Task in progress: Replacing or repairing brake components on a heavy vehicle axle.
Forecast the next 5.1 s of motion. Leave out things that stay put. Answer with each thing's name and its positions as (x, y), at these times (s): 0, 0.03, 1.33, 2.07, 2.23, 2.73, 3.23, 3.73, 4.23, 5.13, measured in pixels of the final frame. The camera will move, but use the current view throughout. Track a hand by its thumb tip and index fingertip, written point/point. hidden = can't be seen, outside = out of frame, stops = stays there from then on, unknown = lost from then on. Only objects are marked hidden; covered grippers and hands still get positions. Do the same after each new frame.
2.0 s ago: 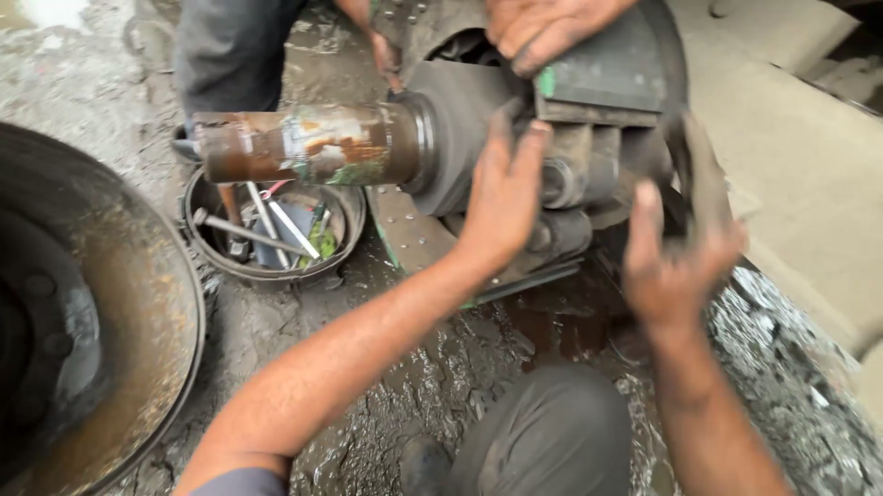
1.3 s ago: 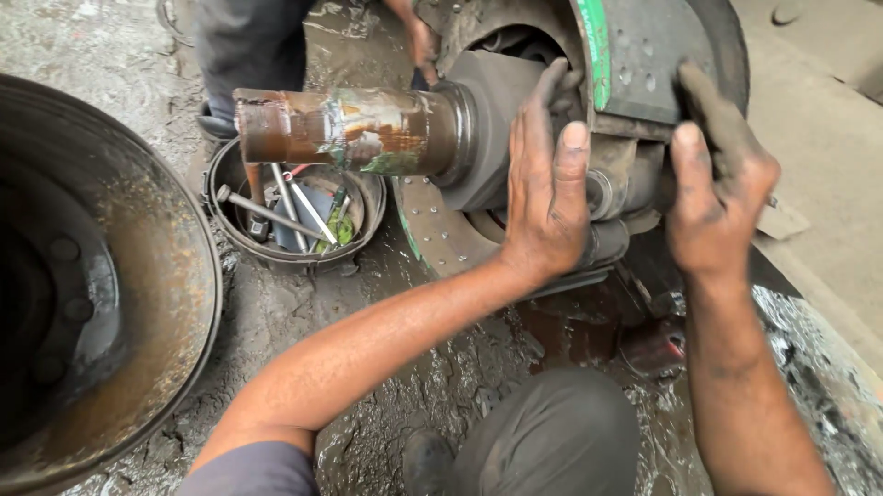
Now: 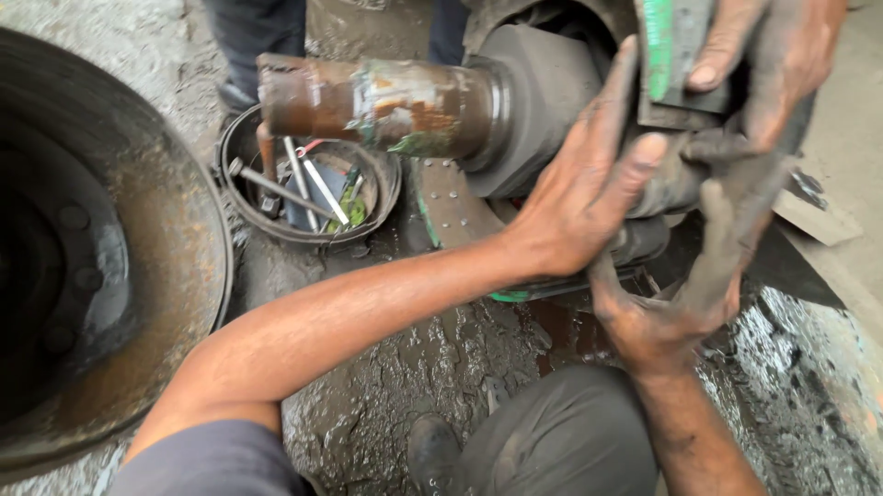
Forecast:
steel chisel with flat head: (283, 192) (283, 192) (268, 183) (413, 293) (470, 324) (727, 396) outside (836, 401) (823, 407) (791, 402)
left hand: (647, 149)/(608, 51) (644, 149)/(603, 50) (291, 202)/(289, 203) (385, 307)/(362, 305) (428, 341)/(402, 327) (588, 374)/(546, 365) (845, 483)/(761, 391) (781, 366)/(699, 348) (746, 374)/(656, 358) (721, 284)/(666, 273)
right hand: (598, 231)/(727, 185) (593, 231)/(714, 185) (575, 208)/(608, 182) (645, 227)/(670, 184) (649, 225)/(685, 179) (728, 331)/(778, 278) (651, 457)/(620, 427) (733, 422)/(696, 384) (719, 422)/(678, 381) (716, 417)/(678, 369)

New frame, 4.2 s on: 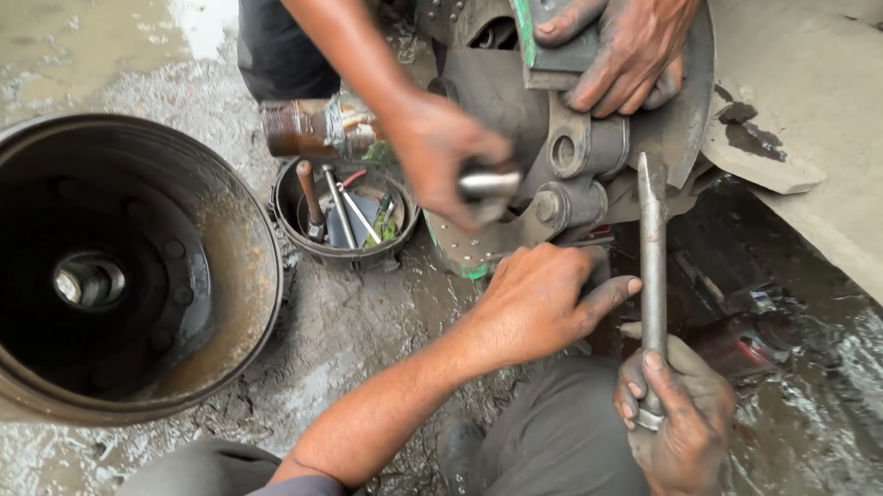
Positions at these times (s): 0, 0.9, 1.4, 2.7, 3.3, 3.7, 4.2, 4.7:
left hand: (635, 291)/(581, 296) (589, 218)/(567, 222) (575, 207)/(556, 202) (568, 199)/(546, 198) (566, 199)/(544, 199) (563, 199)/(541, 200) (564, 197)/(542, 200) (568, 204)/(543, 193)
right hand: (656, 354)/(629, 329) (652, 350)/(629, 320) (662, 346)/(638, 314) (667, 345)/(645, 316) (668, 349)/(641, 321) (667, 346)/(641, 320) (666, 347)/(640, 318) (672, 345)/(651, 311)

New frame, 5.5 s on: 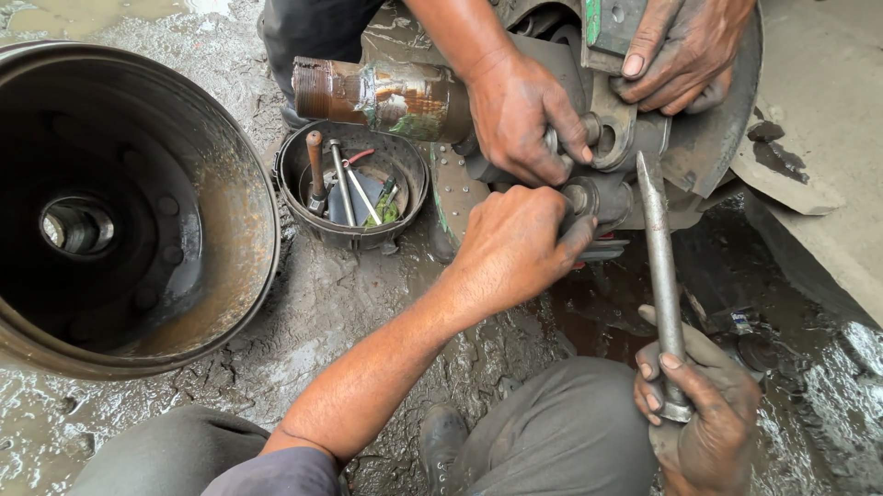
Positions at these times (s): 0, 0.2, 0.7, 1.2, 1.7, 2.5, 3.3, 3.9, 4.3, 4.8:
left hand: (592, 227)/(549, 240) (593, 230)/(550, 237) (596, 239)/(548, 244) (599, 237)/(555, 253) (599, 240)/(551, 251) (601, 240)/(556, 258) (603, 240)/(549, 252) (604, 240)/(550, 251) (604, 242)/(553, 252) (620, 259)/(574, 260)

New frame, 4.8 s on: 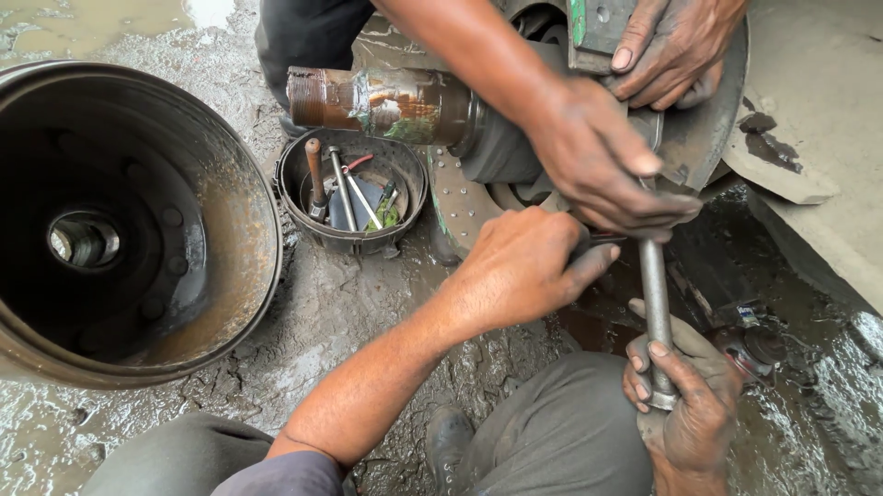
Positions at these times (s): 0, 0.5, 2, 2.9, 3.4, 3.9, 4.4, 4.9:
steel chisel with flat head: (654, 281) (663, 295) (678, 322) (480, 211) (482, 218) (503, 236) (545, 340) (539, 336)
left hand: (612, 254)/(567, 258) (614, 272)/(572, 267) (668, 374)/(715, 330) (496, 234)/(529, 242) (516, 239)/(548, 255) (528, 261)/(554, 265) (588, 385)/(604, 360) (581, 388)/(600, 362)
right hand: (662, 342)/(642, 304) (670, 363)/(650, 328) (707, 391)/(722, 354) (655, 326)/(647, 287) (736, 355)/(690, 315) (752, 359)/(687, 322) (776, 351)/(717, 312) (776, 351)/(706, 317)

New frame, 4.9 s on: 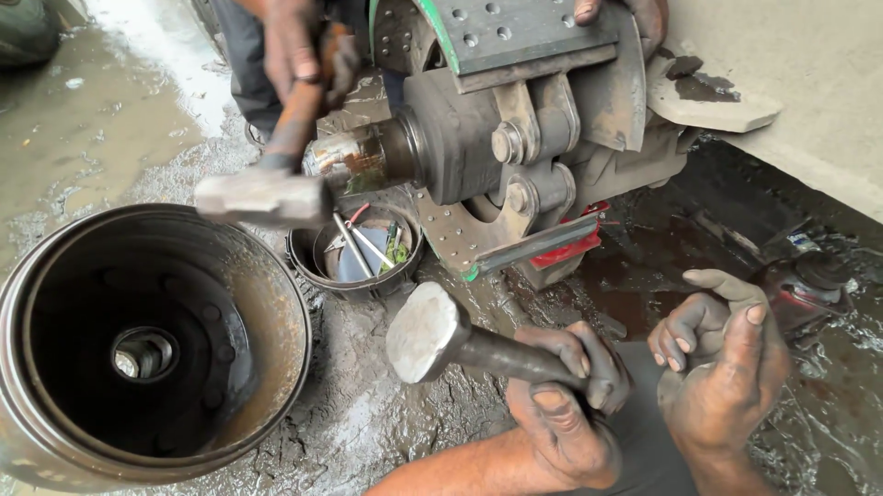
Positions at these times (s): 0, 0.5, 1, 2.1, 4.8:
steel chisel with flat head: (504, 355) (517, 355) (411, 299) (165, 259) hidden
left hand: (546, 401)/(576, 365) (560, 398)/(583, 363) (464, 337)/(488, 299) (183, 261)/(221, 242) (359, 245)/(370, 241)
right hand: (764, 308)/(692, 286) (761, 307)/(690, 282) (742, 307)/(674, 291) (671, 307)/(628, 293) (753, 246)/(780, 210)

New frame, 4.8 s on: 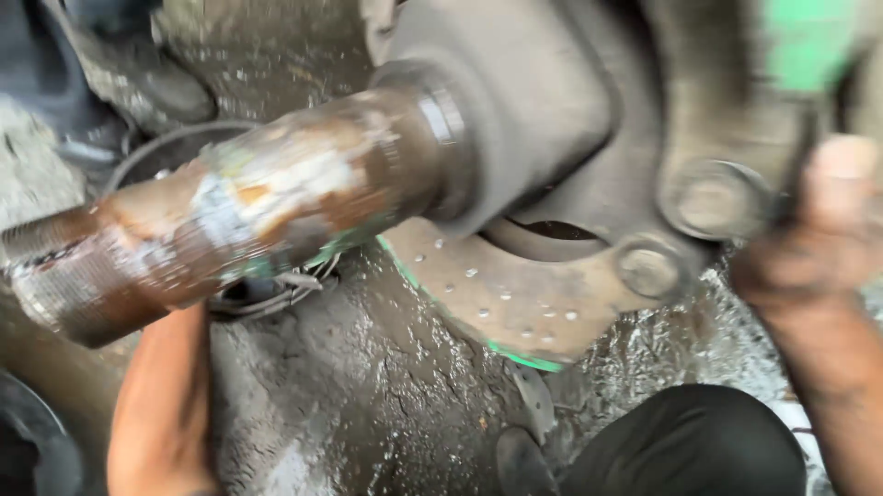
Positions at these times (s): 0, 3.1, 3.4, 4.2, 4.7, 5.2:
red-handled circlip pliers: hidden (535, 232) (543, 211) (538, 213) (535, 210) (454, 275)
thin metal washer: hidden hidden hidden (341, 296) (365, 277) hidden
right hand: (781, 204)/(824, 160) (602, 364)/(503, 280) (597, 366)/(507, 277) (575, 375)/(497, 291) (576, 358)/(499, 277) (540, 332)/(486, 306)

